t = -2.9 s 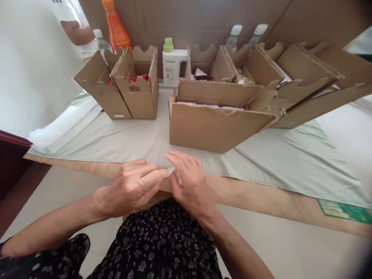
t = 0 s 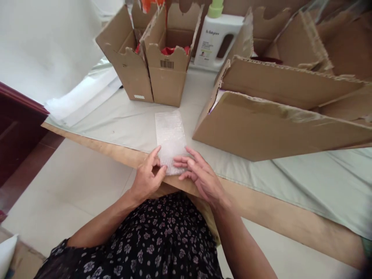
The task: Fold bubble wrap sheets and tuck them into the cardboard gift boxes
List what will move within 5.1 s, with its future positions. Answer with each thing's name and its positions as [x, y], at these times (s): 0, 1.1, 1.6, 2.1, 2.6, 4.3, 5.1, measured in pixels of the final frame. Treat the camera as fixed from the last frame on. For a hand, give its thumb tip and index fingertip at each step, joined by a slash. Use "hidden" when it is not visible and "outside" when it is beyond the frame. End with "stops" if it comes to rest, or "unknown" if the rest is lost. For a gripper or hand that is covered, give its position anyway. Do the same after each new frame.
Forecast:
bubble wrap sheet: [171, 141] [176, 148] [175, 150] [173, 165] [185, 175] hidden [203, 176]
left hand: [165, 167]/[160, 145] [165, 165]/[167, 158] [165, 157]/[166, 151] [174, 173]/[174, 163] [184, 174]/[184, 164] [260, 197]/[267, 145] [180, 161]/[182, 149]
right hand: [189, 158]/[184, 146] [183, 177]/[178, 171] [181, 173]/[177, 164] [186, 176]/[181, 169] [196, 182]/[195, 170] unknown

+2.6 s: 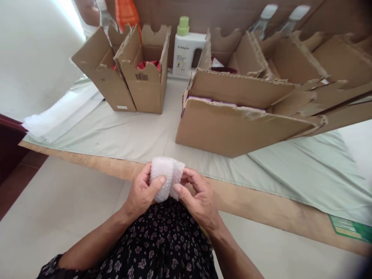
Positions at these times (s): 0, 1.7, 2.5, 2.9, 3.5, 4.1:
bubble wrap sheet: [167, 177] hidden [183, 176] [215, 179] [224, 185] [176, 165]
left hand: [166, 176]/[167, 167] [221, 187]/[220, 141] [161, 164]/[164, 152] [188, 188]/[190, 147] [174, 167]/[179, 158] [164, 156]/[169, 142]

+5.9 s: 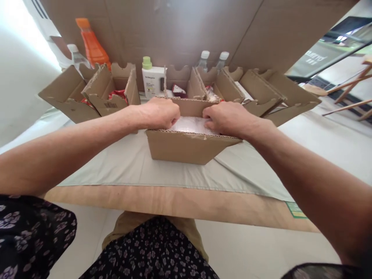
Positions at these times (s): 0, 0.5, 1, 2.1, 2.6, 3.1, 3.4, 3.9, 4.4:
bubble wrap sheet: [190, 126] [187, 125] [149, 88] stops
cardboard box with purple and white packs: [189, 139] [189, 139] [192, 135] [129, 138] [140, 130] [150, 101] [145, 94] stops
cardboard box with red snack bags: [116, 93] [116, 93] [116, 93] [116, 93] [116, 93] [116, 93] [116, 93] [118, 98] [142, 153]
right hand: [209, 122]/[209, 122] [210, 123]/[204, 130] [223, 146]/[222, 134] [160, 125]/[162, 105] [164, 128]/[160, 118] unknown

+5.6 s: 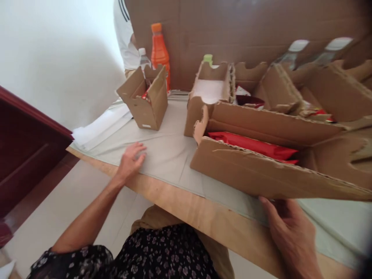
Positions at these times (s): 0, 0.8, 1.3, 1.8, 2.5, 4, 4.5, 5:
bubble wrap sheet: hidden [108, 121] [152, 205] [174, 261] [200, 193] [174, 181] [173, 182] [174, 187]
left hand: [143, 153]/[146, 149] [102, 126]/[104, 128] [130, 216]/[135, 226] [148, 228]/[152, 227] [153, 176]/[156, 169] [167, 184]/[166, 170] [161, 183]/[161, 172] [172, 222]/[175, 207]
right hand: [260, 195]/[265, 198] [263, 190]/[269, 193] [182, 235]/[173, 206] [244, 255]/[241, 256] [280, 241]/[279, 232] [202, 203]/[195, 190] [203, 210]/[193, 201] [187, 221]/[182, 221]

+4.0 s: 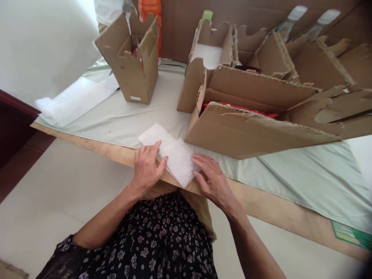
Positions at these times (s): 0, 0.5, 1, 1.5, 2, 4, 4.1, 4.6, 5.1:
cardboard box with red snack bags: [256, 120] [256, 120] [256, 120] [256, 120] [256, 120] [249, 123] [247, 126] [244, 136] [250, 131]
bubble wrap sheet: [170, 153] [170, 154] [173, 158] [171, 157] [172, 161] [349, 43] [298, 55] [214, 105] [216, 107]
left hand: [163, 156]/[162, 143] [157, 156]/[157, 145] [171, 187]/[174, 174] [163, 172]/[165, 168] [162, 169]/[164, 167] [215, 124]/[236, 111] [210, 128]/[227, 123] [210, 131]/[222, 127] [209, 129]/[221, 127]
right hand: [196, 170]/[190, 160] [197, 176]/[188, 169] [185, 185]/[180, 186] [186, 177]/[182, 170] [181, 172]/[178, 166] [325, 65]/[325, 48] [298, 71]/[290, 63] [217, 107]/[214, 113] [206, 115]/[211, 122]

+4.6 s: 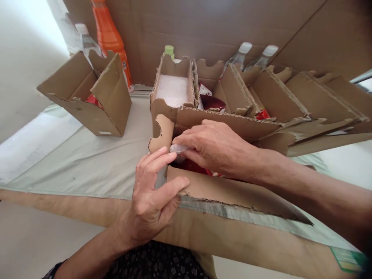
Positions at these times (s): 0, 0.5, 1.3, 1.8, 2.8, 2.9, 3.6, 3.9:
cardboard box with red snack bags: [218, 177] [221, 168] [209, 156] [204, 161] [136, 170] [111, 169] [102, 153] [102, 152]
bubble wrap sheet: [179, 150] [180, 154] [182, 161] stops
left hand: [177, 185]/[188, 182] [176, 183]/[188, 181] [189, 179]/[172, 146] [176, 188]/[160, 156] [120, 226]/[88, 197] [112, 233]/[65, 207] [125, 220]/[92, 203] [127, 219]/[101, 202]
right hand: [184, 146]/[184, 152] [177, 150]/[184, 156] [272, 190]/[264, 173] [258, 199]/[247, 193] [185, 187]/[181, 163] [162, 166]/[158, 141] [140, 139]/[139, 115] [136, 141]/[136, 117]

